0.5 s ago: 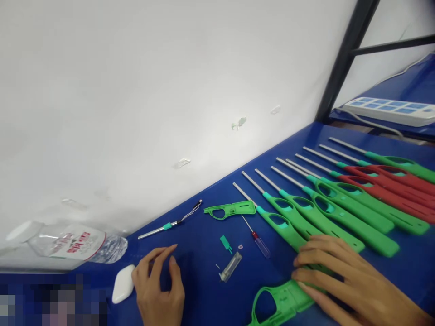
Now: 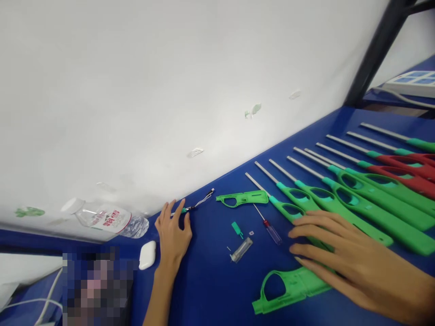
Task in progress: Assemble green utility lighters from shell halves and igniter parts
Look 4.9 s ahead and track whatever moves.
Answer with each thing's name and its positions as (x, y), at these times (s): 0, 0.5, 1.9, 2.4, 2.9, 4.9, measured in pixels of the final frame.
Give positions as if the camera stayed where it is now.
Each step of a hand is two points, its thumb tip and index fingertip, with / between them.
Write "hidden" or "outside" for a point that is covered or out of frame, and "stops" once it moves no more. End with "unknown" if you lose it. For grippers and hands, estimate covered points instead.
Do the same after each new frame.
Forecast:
green lighter shell half: (244, 197) (244, 197) (234, 206) (274, 279) stops
green lighter shell half: (296, 285) (296, 285) (296, 285) hidden hidden outside
left hand: (190, 212)/(183, 202) (194, 213)/(187, 205) (195, 211)/(189, 204) (191, 210)/(184, 205) (187, 210)/(181, 205) outside
right hand: (303, 255)/(289, 255) (275, 224)/(264, 223) (250, 205)/(247, 199) unknown

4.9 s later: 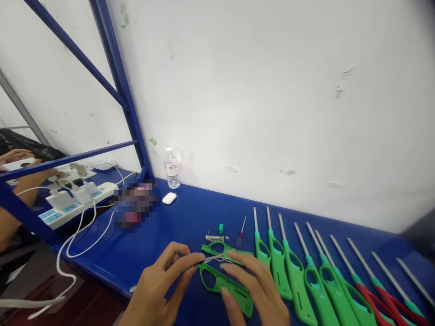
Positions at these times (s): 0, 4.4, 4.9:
green lighter shell half: (226, 285) (220, 281) (220, 277)

